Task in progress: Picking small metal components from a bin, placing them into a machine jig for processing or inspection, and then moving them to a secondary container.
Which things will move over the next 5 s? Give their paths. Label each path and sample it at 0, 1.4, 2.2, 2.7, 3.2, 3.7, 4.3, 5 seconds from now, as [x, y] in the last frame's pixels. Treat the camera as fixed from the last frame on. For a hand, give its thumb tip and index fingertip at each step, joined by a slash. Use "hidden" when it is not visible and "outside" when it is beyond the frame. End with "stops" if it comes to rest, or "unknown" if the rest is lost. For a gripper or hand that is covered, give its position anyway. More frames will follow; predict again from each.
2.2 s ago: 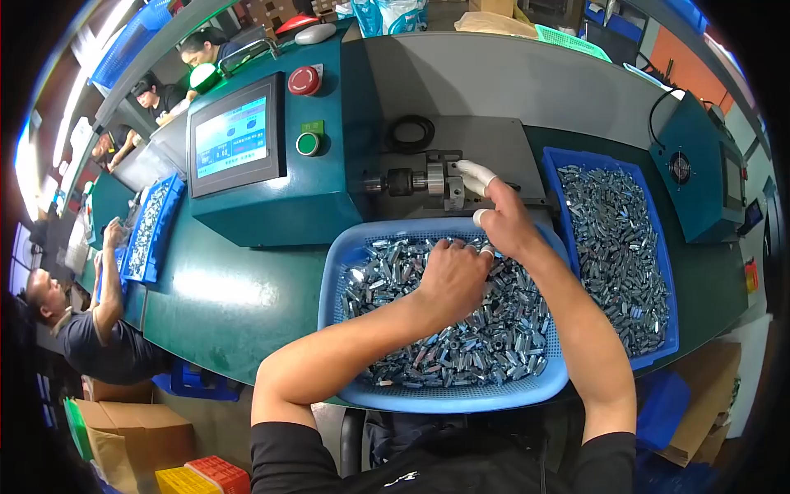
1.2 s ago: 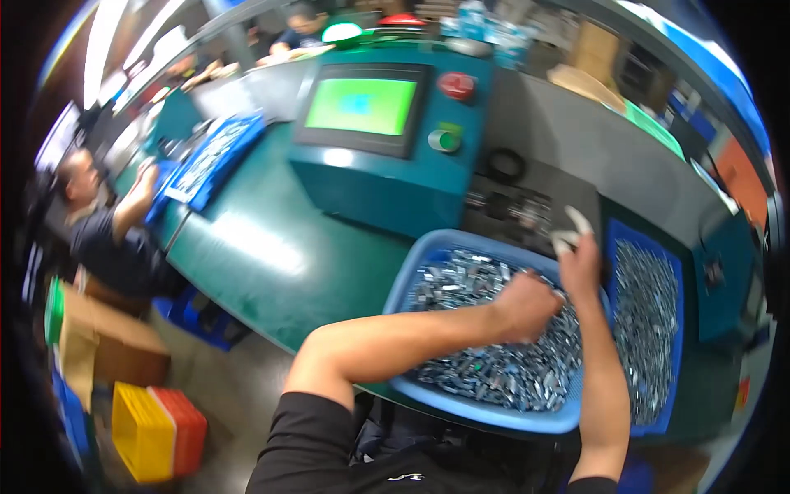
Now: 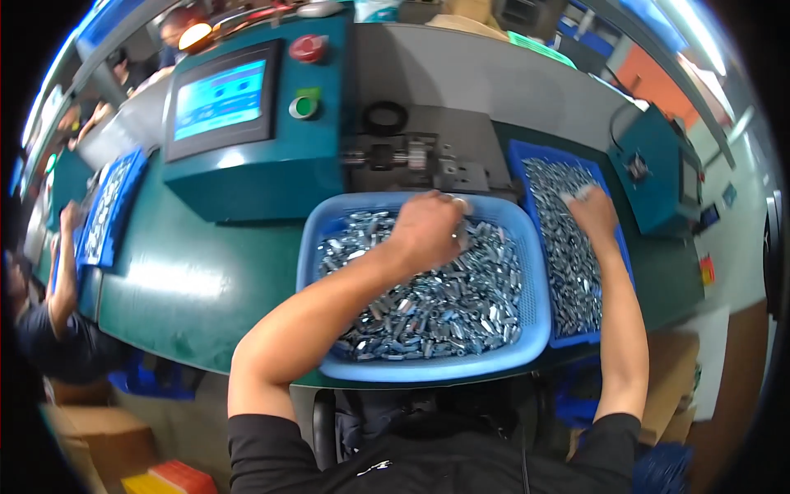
left hand: [457, 239]/[459, 220] [427, 163]/[439, 155] [468, 272]/[454, 254] [459, 275]/[457, 266] [462, 273]/[462, 267] [459, 275]/[458, 265] [475, 270]/[468, 262] [475, 261]/[472, 252]
right hand: [566, 196]/[581, 203] [469, 166]/[476, 147] [468, 182]/[470, 145] [470, 187]/[485, 137] [472, 185]/[462, 142] [467, 178]/[466, 148] [478, 168]/[480, 147] [457, 156]/[466, 146]

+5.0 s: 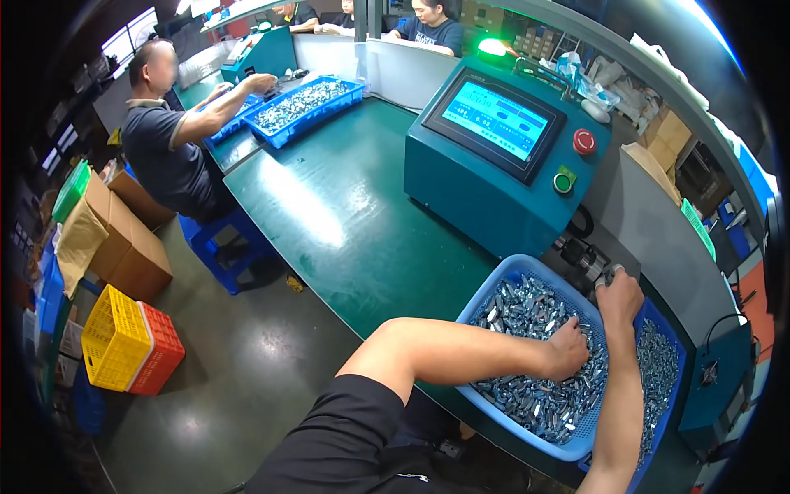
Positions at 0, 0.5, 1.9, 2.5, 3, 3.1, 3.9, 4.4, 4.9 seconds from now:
small metal component: hidden hidden [596, 275] [593, 277] [593, 277] [593, 277] [593, 277] [615, 282] [657, 343]
left hand: [567, 364]/[568, 356] [565, 367]/[569, 359] [594, 271]/[600, 269] [561, 368]/[566, 350] [561, 364]/[565, 356] [560, 367]/[562, 358] [563, 371]/[566, 362] [560, 375]/[567, 362] [558, 351]/[567, 347]
right hand: [606, 279]/[616, 275] [656, 363]/[663, 369] [608, 298]/[615, 290] [605, 305]/[618, 279] [592, 306]/[608, 270] [596, 303]/[615, 271] [608, 289]/[620, 264] [616, 282]/[624, 276] [654, 336]/[654, 349]

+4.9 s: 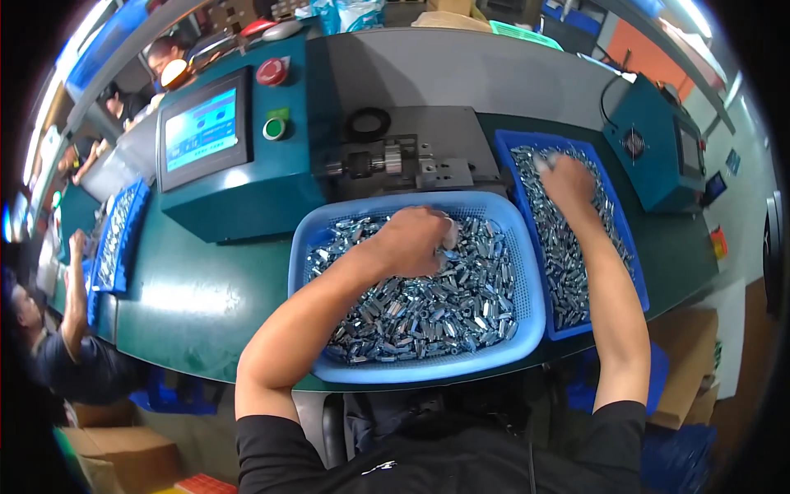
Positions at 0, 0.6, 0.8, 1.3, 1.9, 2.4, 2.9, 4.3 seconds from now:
small metal component: hidden [419, 159] [416, 159] hidden hidden [403, 170] [403, 170] [541, 164]
left hand: [432, 260]/[439, 248] [414, 158]/[425, 149] [411, 157]/[418, 149] [398, 166]/[412, 155] [426, 261]/[420, 255] [429, 265]/[421, 254] [445, 252]/[450, 239] [445, 253]/[445, 239]
right hand: [532, 160]/[544, 171] [450, 167]/[453, 151] [445, 167]/[450, 150] [446, 168]/[449, 152] [434, 194]/[417, 152] [427, 187]/[424, 146] [432, 179]/[429, 144] [543, 165]/[553, 160]

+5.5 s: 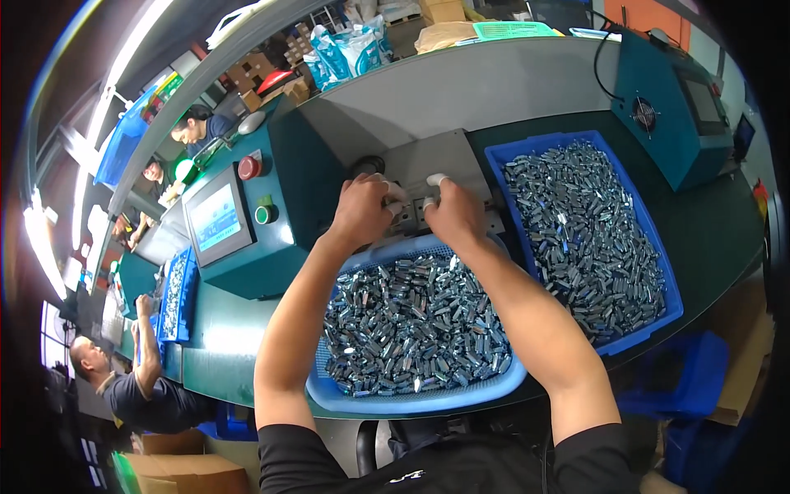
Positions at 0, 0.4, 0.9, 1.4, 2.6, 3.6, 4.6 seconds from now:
small metal component: [405, 203] [412, 204] [412, 204] [412, 204] [445, 171] hidden hidden
small metal component: hidden hidden hidden hidden hidden [415, 233] [403, 206]
left hand: [389, 208]/[399, 196] [420, 255]/[420, 248] [413, 273]/[406, 266] [405, 274]/[395, 268] [454, 285]/[455, 272] [403, 239]/[404, 227] [446, 298]/[429, 285]
right hand: [434, 201]/[437, 182] [438, 203]/[428, 177] [425, 226]/[394, 191] [425, 221]/[421, 180] [423, 187]/[428, 163] [440, 192]/[445, 171] [430, 214]/[417, 184]

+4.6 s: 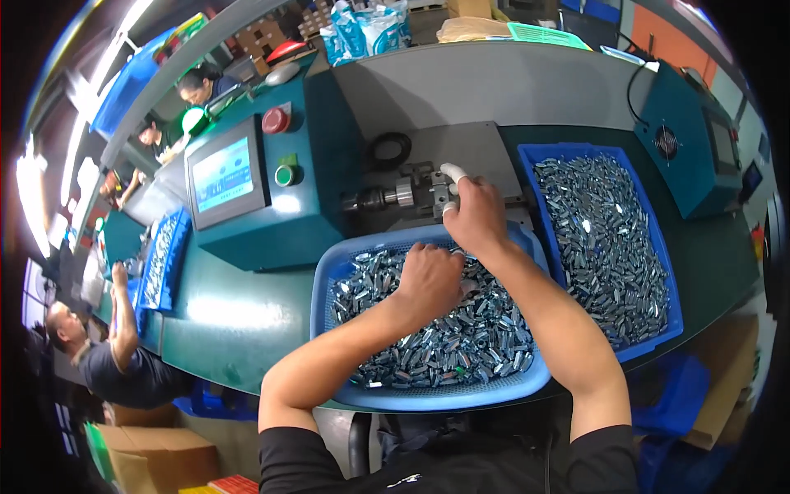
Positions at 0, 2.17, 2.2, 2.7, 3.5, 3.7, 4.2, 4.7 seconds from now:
small metal component: hidden hidden hidden hidden [454, 233] [435, 207] [434, 183] [433, 188]
left hand: [464, 289]/[448, 275] [450, 268]/[452, 257] [447, 270]/[450, 257] [441, 274]/[445, 260] [451, 243]/[452, 232] [435, 212]/[437, 200] [426, 182]/[433, 174] [450, 253]/[448, 245]
right hand: [460, 201]/[450, 168] [451, 187]/[458, 150] [450, 188]/[456, 150] [430, 188]/[429, 157] [489, 168]/[514, 143] [476, 181]/[493, 150] [469, 192]/[478, 160] [480, 191]/[481, 160]

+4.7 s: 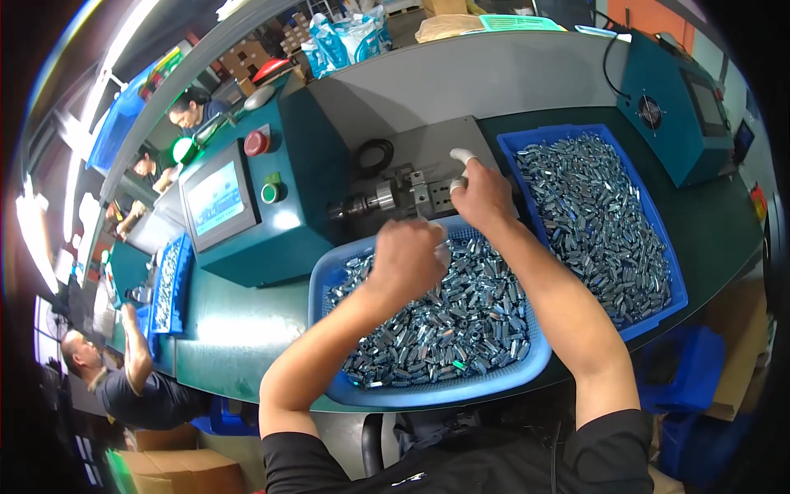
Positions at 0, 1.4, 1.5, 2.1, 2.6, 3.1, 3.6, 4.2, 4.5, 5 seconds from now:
small metal component: [420, 194] [420, 194] [420, 194] [432, 173] hidden hidden hidden hidden hidden hidden
small metal component: hidden hidden hidden hidden hidden [418, 219] [413, 183] [417, 188] stops
left hand: [437, 251]/[435, 243] [447, 261]/[441, 250] [449, 259]/[445, 251] [463, 253]/[464, 245] [444, 249]/[441, 237] [410, 232]/[416, 211] [408, 185]/[414, 173] [407, 201]/[414, 193] [437, 270]/[430, 257] [435, 266]/[432, 260]
right hand: [461, 187]/[459, 156] [443, 200]/[435, 169] [440, 198]/[433, 166] [427, 177]/[428, 155] [547, 178]/[567, 171] [441, 186]/[445, 168] [437, 189]/[440, 167] [445, 187]/[443, 161] [447, 193]/[433, 159] [438, 216]/[423, 180]

